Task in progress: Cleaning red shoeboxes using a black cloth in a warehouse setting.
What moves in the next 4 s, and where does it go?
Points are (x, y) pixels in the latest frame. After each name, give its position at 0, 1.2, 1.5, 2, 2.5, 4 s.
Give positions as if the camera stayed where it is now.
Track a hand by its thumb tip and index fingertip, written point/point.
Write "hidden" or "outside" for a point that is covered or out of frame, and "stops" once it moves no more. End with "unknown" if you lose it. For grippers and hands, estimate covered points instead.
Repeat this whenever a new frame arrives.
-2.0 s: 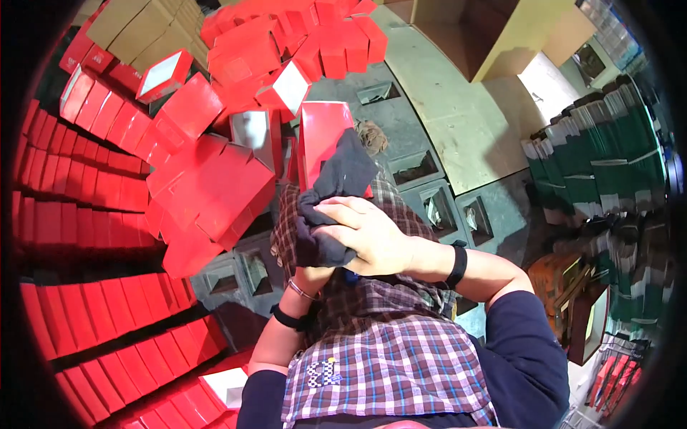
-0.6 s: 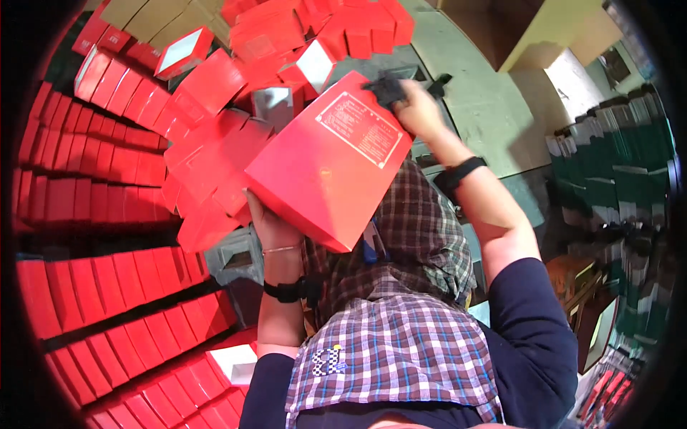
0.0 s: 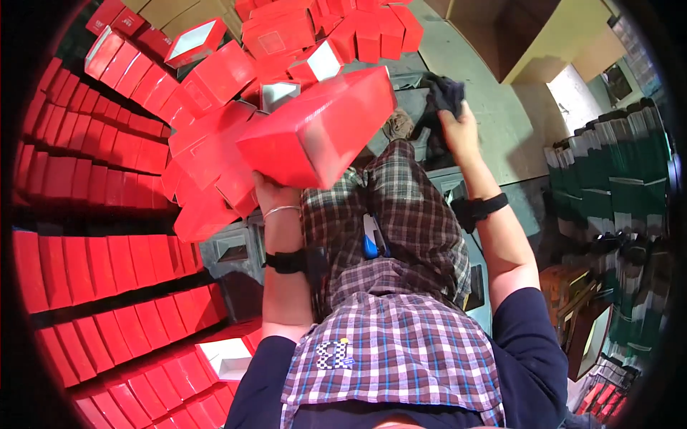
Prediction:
black cloth: (440, 102) (338, 90) (341, 69) (385, 61) (488, 139) (387, 125)
red shoebox: (318, 127) (389, 102) (373, 114) (346, 105) (340, 117) (323, 200)
left hand: (249, 165)/(265, 148) (309, 116)/(324, 96) (320, 119)/(335, 102) (299, 124)/(312, 105) (268, 164)/(265, 151) (279, 215)/(290, 207)
right hand: (441, 113)/(442, 94) (351, 115)/(342, 83) (361, 94)/(357, 67) (390, 96)/(391, 70) (488, 133)/(492, 127) (399, 151)/(408, 129)

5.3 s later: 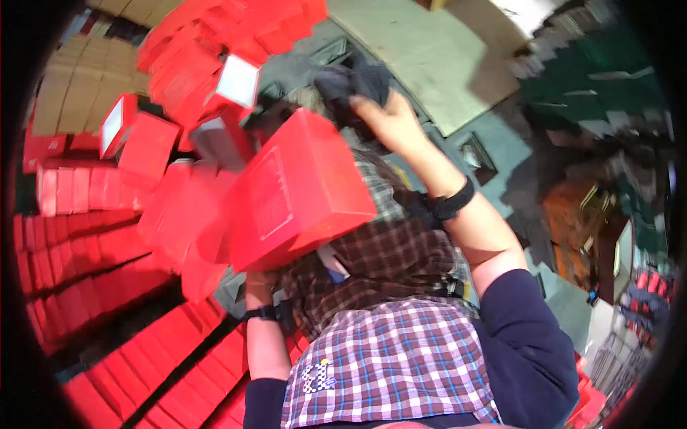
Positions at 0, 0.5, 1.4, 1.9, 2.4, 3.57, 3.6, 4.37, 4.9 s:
black cloth: (352, 90) (313, 148) (300, 164) (365, 104) (342, 126) (352, 70) (349, 69) (395, 104) (484, 165)
red shoebox: (298, 193) (297, 170) (309, 188) (336, 182) (338, 189) (328, 168) (327, 168) (332, 160) (343, 157)
left hand: (282, 259)/(275, 242) (269, 214)/(257, 190) (316, 260)/(311, 252) (359, 271)/(360, 261) (304, 233)/(296, 203) (311, 213)/(271, 166) (310, 213)/(270, 165) (339, 206)/(315, 157) (349, 184)/(327, 135)
right hand: (349, 106)/(347, 95) (283, 228)/(269, 199) (337, 181)/(315, 157) (381, 128)/(384, 94) (368, 149)/(347, 115) (343, 68)/(334, 53) (346, 73)/(336, 56) (355, 138)/(356, 114) (481, 164)/(482, 156)

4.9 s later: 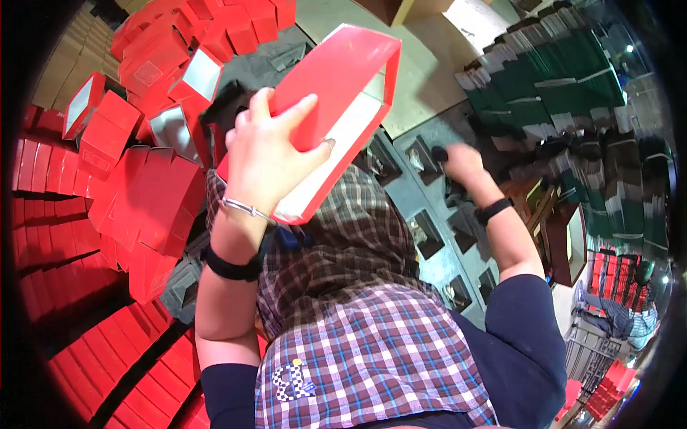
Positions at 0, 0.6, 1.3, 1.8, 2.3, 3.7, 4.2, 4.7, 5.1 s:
black cloth: (442, 161) (325, 161) (327, 145) (318, 113) (295, 123) (245, 170) (311, 178) (371, 187) (429, 97)
red shoebox: (320, 120) (314, 121) (291, 134) (288, 127) (276, 117) (260, 101) (332, 94) (332, 74) (114, 395)
left hand: (322, 145)/(308, 100) (307, 161)/(294, 111) (280, 172)/(265, 127) (277, 157)/(247, 115) (230, 149)/(216, 120) (228, 159)/(211, 133) (306, 168)/(295, 125) (317, 157)/(295, 111) (157, 329)/(137, 333)
right hand: (439, 159)/(441, 153) (294, 201)/(276, 177) (336, 203)/(328, 204) (320, 112)/(327, 78) (303, 135)/(292, 125) (231, 168)/(223, 151) (335, 168)/(330, 164) (378, 162)/(365, 158) (424, 88)/(417, 85)

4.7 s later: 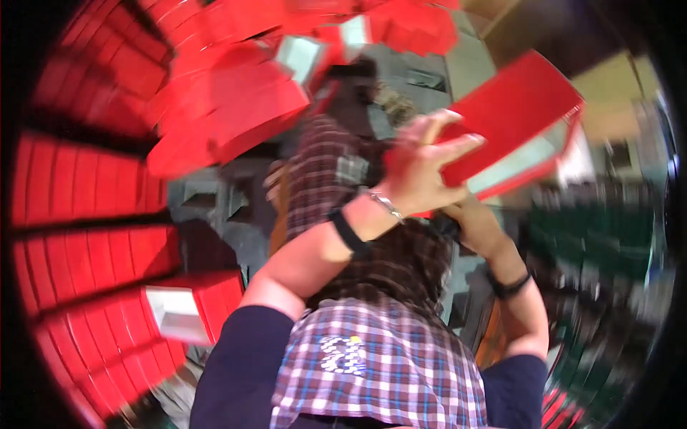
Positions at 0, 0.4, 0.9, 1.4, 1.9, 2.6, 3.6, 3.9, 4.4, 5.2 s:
black cloth: (444, 225) (514, 187) (482, 163) (488, 167) (490, 173) (478, 196) (481, 234) (473, 230) (484, 242) (484, 213)
red shoebox: (499, 131) (97, 222) (167, 333) (176, 327) (193, 317) stops
red shoebox: (255, 113) (255, 113) (255, 113) (255, 113) (255, 113) (255, 113) (222, 106) (224, 134) (218, 123) (205, 78)
left hand: (454, 177)/(472, 137) (167, 213)/(141, 201) (184, 361)/(183, 343) (184, 356)/(190, 347) (200, 348)/(201, 348) (167, 185)/(151, 176) (227, 143)/(222, 104) (218, 162)/(215, 153) (238, 154)/(235, 144) (208, 127)/(208, 124)
right hand: (462, 210)/(455, 201) (515, 179)/(511, 172) (483, 146)/(478, 137) (489, 155)/(484, 141) (487, 161)/(485, 148) (488, 187)/(487, 177) (494, 229)/(497, 221) (484, 228)/(490, 219) (492, 236)/(495, 226) (491, 207)/(495, 195)

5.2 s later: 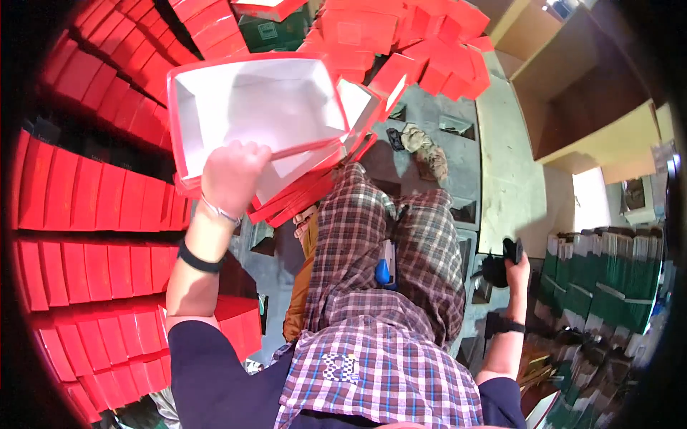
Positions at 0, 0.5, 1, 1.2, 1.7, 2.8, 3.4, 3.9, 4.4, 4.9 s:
black cloth: (500, 263) (484, 216) (489, 220) (515, 228) (514, 242) (459, 244) (518, 225) (496, 106) (488, 138) (413, 227)
red shoebox: (260, 118) (414, 207) (411, 211) (418, 200) (439, 214) (440, 294) (312, 127) (384, 158) (332, 114) (301, 111)
left hand: (259, 164)/(259, 161) (387, 254)/(394, 241) (339, 205)/(343, 186) (343, 217)/(333, 165) (368, 243)/(359, 195) (388, 317)/(403, 324) (323, 197)/(337, 176) (328, 196)/(328, 174) (331, 176)/(344, 171) (327, 168)/(345, 171)
right hand: (508, 258)/(513, 246) (479, 218)/(493, 203) (481, 224)/(494, 209) (506, 228)/(519, 216) (512, 238)/(522, 226) (463, 288)/(461, 261) (529, 219)/(534, 204) (487, 130)/(495, 89) (485, 142)/(499, 106) (426, 246)/(414, 232)

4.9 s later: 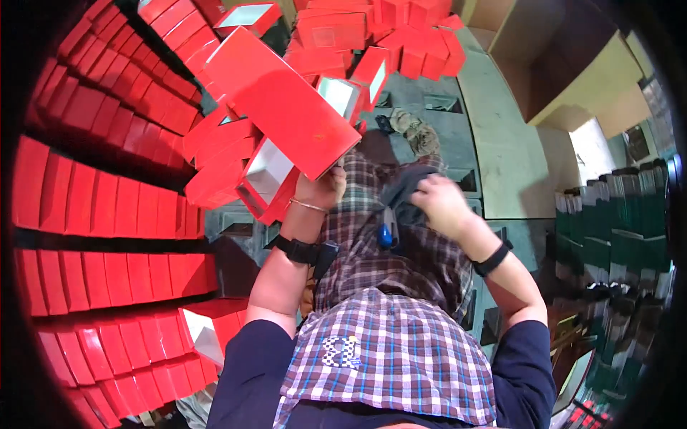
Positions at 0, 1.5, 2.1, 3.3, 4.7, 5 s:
black cloth: (406, 193) (460, 175) (403, 153) (417, 138) (469, 149) (491, 172)
red shoebox: (281, 102) (312, 153) (190, 239) (184, 338) (203, 331) (203, 331)
red shoebox: (268, 177) (268, 177) (268, 177) (268, 177) (268, 177) (274, 161)
left hand: (315, 151)/(332, 150) (336, 218)/(340, 240) (240, 287)/(247, 282) (223, 337)/(214, 338) (219, 287)/(210, 283) (299, 187)/(291, 178)
right hand: (423, 210)/(408, 198) (465, 191)/(466, 163) (425, 164)/(415, 140) (433, 136)/(427, 117) (473, 144)/(475, 124) (500, 171)/(503, 153)

